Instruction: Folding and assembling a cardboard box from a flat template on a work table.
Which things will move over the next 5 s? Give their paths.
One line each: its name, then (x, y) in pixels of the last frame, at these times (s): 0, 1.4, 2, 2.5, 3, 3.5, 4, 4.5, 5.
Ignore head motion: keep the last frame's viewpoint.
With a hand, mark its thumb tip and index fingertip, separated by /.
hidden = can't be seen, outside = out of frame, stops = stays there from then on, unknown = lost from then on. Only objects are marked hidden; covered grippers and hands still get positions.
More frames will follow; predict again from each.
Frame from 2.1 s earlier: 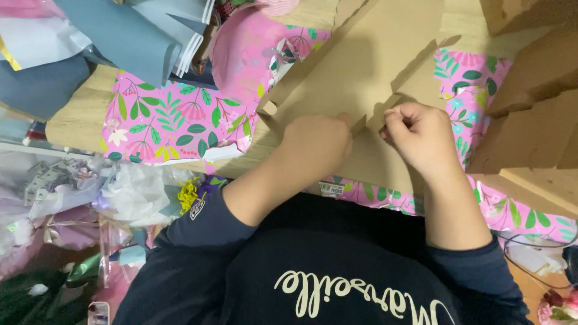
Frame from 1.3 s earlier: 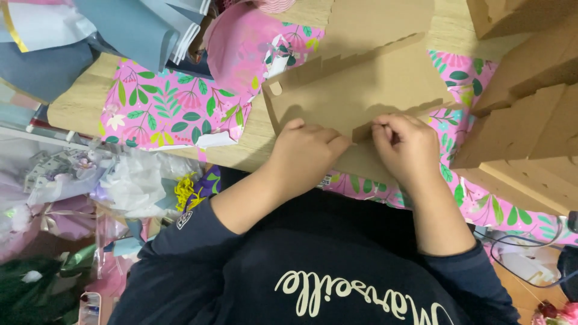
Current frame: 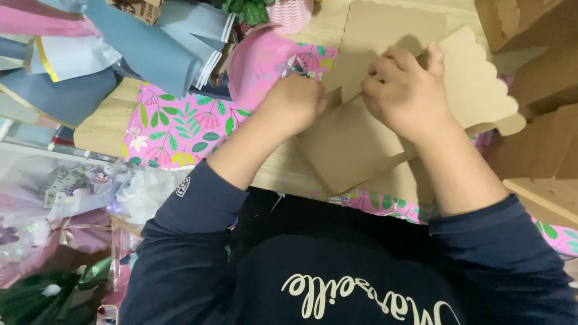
brown scalloped cardboard box template: (397, 117) (371, 114) (372, 111) (380, 115) (363, 121) (362, 124) (365, 127) stops
left hand: (314, 105)/(309, 112) (325, 98)/(326, 84) (325, 98)/(348, 87) (335, 108)/(339, 101) (335, 107)/(326, 90) (328, 92)/(322, 93) (385, 179)/(375, 162) (383, 167)/(376, 160) (382, 165)/(375, 158)
right hand: (374, 78)/(378, 89) (399, 150)/(423, 121) (397, 145)/(416, 114) (375, 167)/(394, 148) (361, 188)/(377, 169) (360, 181)/(374, 168) (367, 177)/(372, 164) (374, 172)/(386, 166) (377, 175)/(377, 173)

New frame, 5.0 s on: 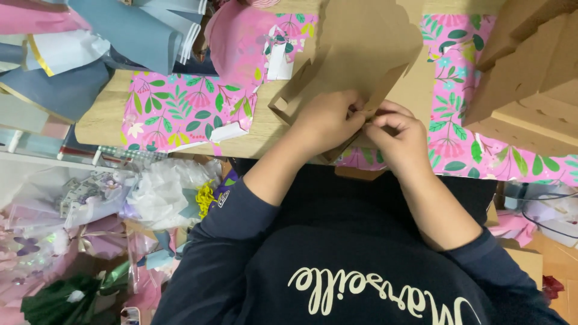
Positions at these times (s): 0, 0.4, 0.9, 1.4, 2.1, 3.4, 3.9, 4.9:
brown scalloped cardboard box template: (348, 74) (338, 79) (346, 80) (352, 84) (356, 83) (353, 92) (354, 89) (354, 83)
left hand: (365, 109)/(361, 108) (368, 109)/(356, 113) (368, 117)/(365, 117) (369, 122)/(369, 120) (376, 119)/(376, 115) (380, 124)/(378, 120) (380, 120)/(378, 116) (378, 112)/(378, 106)
right hand: (365, 126)/(365, 125) (379, 128)/(378, 133) (384, 131)/(383, 136) (384, 131)/(383, 143) (388, 124)/(387, 140) (392, 131)/(392, 147) (388, 123)/(388, 141) (394, 121)/(383, 124)

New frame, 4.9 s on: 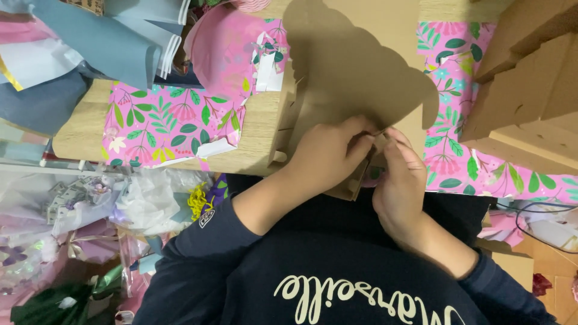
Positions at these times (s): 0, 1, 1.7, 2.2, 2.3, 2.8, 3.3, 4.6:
left hand: (370, 137)/(370, 128) (371, 143)/(372, 135) (363, 152)/(354, 148) (349, 158)/(361, 144) (351, 157)/(365, 143) (356, 157)/(380, 140) (370, 160)/(375, 136) (310, 129)/(299, 121)
right hand: (387, 143)/(375, 147) (381, 145)/(384, 145) (362, 158)/(373, 141) (362, 169)/(375, 144) (364, 171)/(375, 144) (356, 178)/(375, 137) (329, 187)/(379, 133) (370, 176)/(376, 146)

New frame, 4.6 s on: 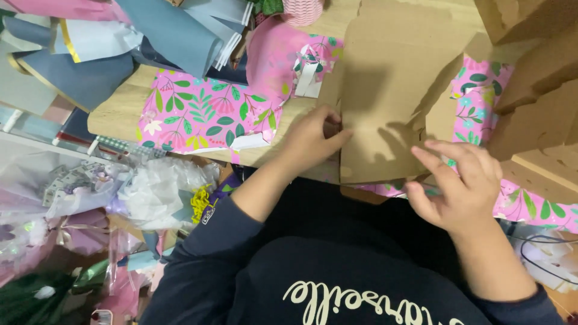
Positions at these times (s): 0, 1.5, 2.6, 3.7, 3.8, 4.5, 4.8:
brown scalloped cardboard box template: (390, 113) (428, 132) (424, 160) (412, 164) (410, 164) (411, 172) (416, 178)
left hand: (349, 133)/(338, 125) (345, 124)/(345, 135) (371, 163)/(365, 169) (378, 159)/(363, 158) (375, 161)/(359, 159) (379, 177)/(359, 176) (370, 184)/(365, 182)
right hand: (409, 178)/(417, 151) (365, 137)/(366, 139) (408, 139)/(404, 146) (392, 152)/(392, 134) (389, 151)/(389, 133) (394, 159)/(392, 144) (394, 166)/(390, 152)

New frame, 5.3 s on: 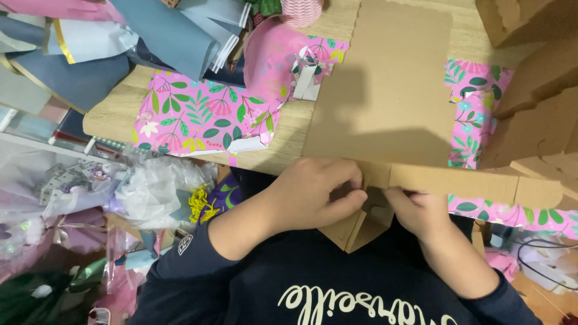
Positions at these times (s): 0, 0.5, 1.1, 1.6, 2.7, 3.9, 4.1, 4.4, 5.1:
brown scalloped cardboard box template: (406, 190) (414, 202) (424, 230) (421, 230) (422, 224) (402, 203) (404, 172) (396, 147) (393, 150)
left hand: (364, 192)/(357, 190) (370, 208)/(359, 207) (385, 235)/(372, 237) (381, 234)/(369, 229) (376, 223)/(365, 226) (365, 206)/(346, 183) (350, 183)/(336, 170) (343, 172)/(338, 154) (344, 168)/(334, 168)
right hand: (386, 180)/(378, 169) (388, 185)/(384, 185) (387, 210)/(395, 208) (386, 212)/(388, 220) (394, 209)/(395, 192) (431, 233)/(414, 224) (350, 174)/(345, 181) (354, 162)/(349, 167) (349, 176)/(357, 175)

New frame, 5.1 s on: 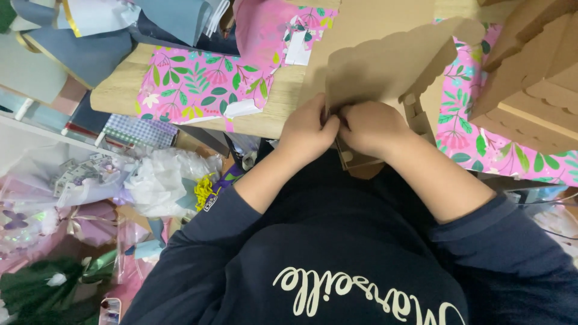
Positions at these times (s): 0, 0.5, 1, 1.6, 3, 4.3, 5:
brown scalloped cardboard box template: (384, 95) (372, 106) (401, 133) (402, 149) (407, 162) (385, 149) (382, 164)
left hand: (337, 116)/(328, 119) (322, 117)/(312, 125) (344, 138)/(349, 119) (331, 124)/(354, 100) (365, 118)/(376, 108) (352, 131)/(345, 91) (324, 126)/(349, 122)
right hand: (342, 125)/(351, 128) (431, 98)/(456, 67) (448, 96)/(455, 94) (455, 101)/(457, 101) (462, 99)/(460, 108) (459, 111)/(454, 103) (468, 120)/(485, 110)

